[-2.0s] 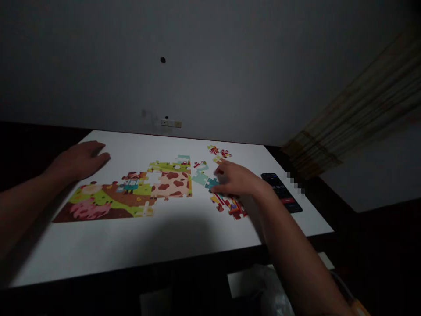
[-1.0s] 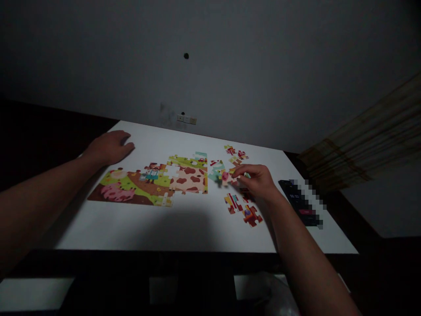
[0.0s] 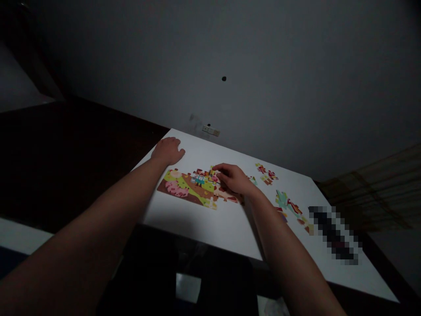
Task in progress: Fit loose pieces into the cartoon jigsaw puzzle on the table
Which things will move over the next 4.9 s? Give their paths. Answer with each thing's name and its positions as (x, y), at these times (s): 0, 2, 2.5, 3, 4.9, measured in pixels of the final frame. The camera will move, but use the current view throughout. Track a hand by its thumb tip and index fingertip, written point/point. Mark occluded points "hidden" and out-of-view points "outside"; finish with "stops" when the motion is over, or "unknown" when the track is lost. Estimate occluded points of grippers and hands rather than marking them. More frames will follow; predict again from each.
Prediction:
right hand: (217, 174)/(212, 171) (214, 181)/(210, 174) (206, 184)/(206, 172) (200, 187)/(204, 168) (290, 214)/(283, 207)

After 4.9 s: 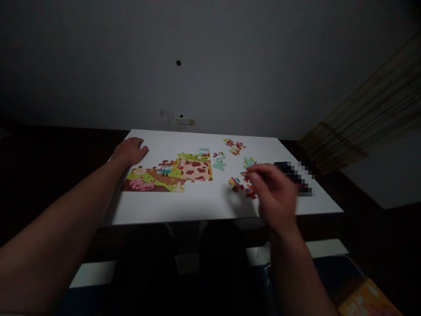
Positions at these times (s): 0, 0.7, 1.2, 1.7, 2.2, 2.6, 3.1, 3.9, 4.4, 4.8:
plain pale teal puzzle piece: (219, 165) (219, 163) (187, 186) (192, 159) (196, 140) (191, 149) stops
right hand: (237, 174)/(233, 171) (218, 166)/(222, 161) (191, 183)/(185, 179) unknown

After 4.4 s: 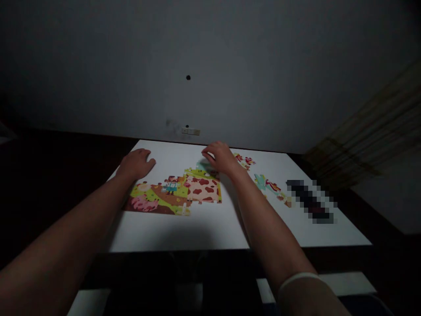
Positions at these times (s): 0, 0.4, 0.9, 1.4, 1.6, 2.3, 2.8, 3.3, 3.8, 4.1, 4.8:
left hand: (154, 160)/(151, 152) (155, 159)/(149, 151) (155, 159)/(149, 151) (155, 161)/(150, 151) (155, 159)/(149, 150) (154, 160)/(149, 152) (154, 159)/(148, 151) (151, 159)/(143, 153) (147, 170)/(144, 162) (148, 170)/(144, 162) (150, 168)/(145, 159)
right hand: (206, 154)/(203, 155) (277, 152)/(267, 151) (271, 184)/(265, 180) (269, 186)/(271, 177) (269, 183)/(269, 178) (277, 185)/(272, 182) (304, 192)/(293, 189) (267, 199)/(268, 197) (256, 196)/(260, 193) (255, 196)/(262, 192) (269, 205)/(266, 194)

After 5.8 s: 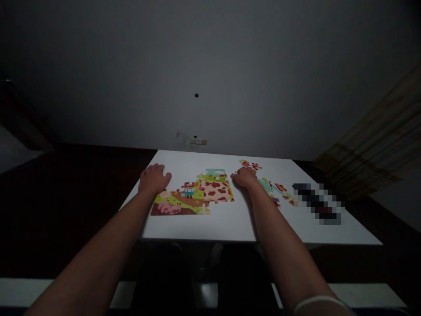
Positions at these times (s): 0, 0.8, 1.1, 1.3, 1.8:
pale teal puzzle piece with red patch: (234, 175) (200, 165) (200, 167) (197, 165) (173, 168)
left hand: (168, 173)/(165, 167) (200, 168)/(200, 163) (198, 171)/(199, 164) (194, 167)/(194, 160) (170, 171)/(173, 164)
right hand: (231, 176)/(237, 172) (204, 168)/(201, 162) (206, 167)/(200, 165) (204, 167)/(200, 165) (204, 171)/(200, 170)

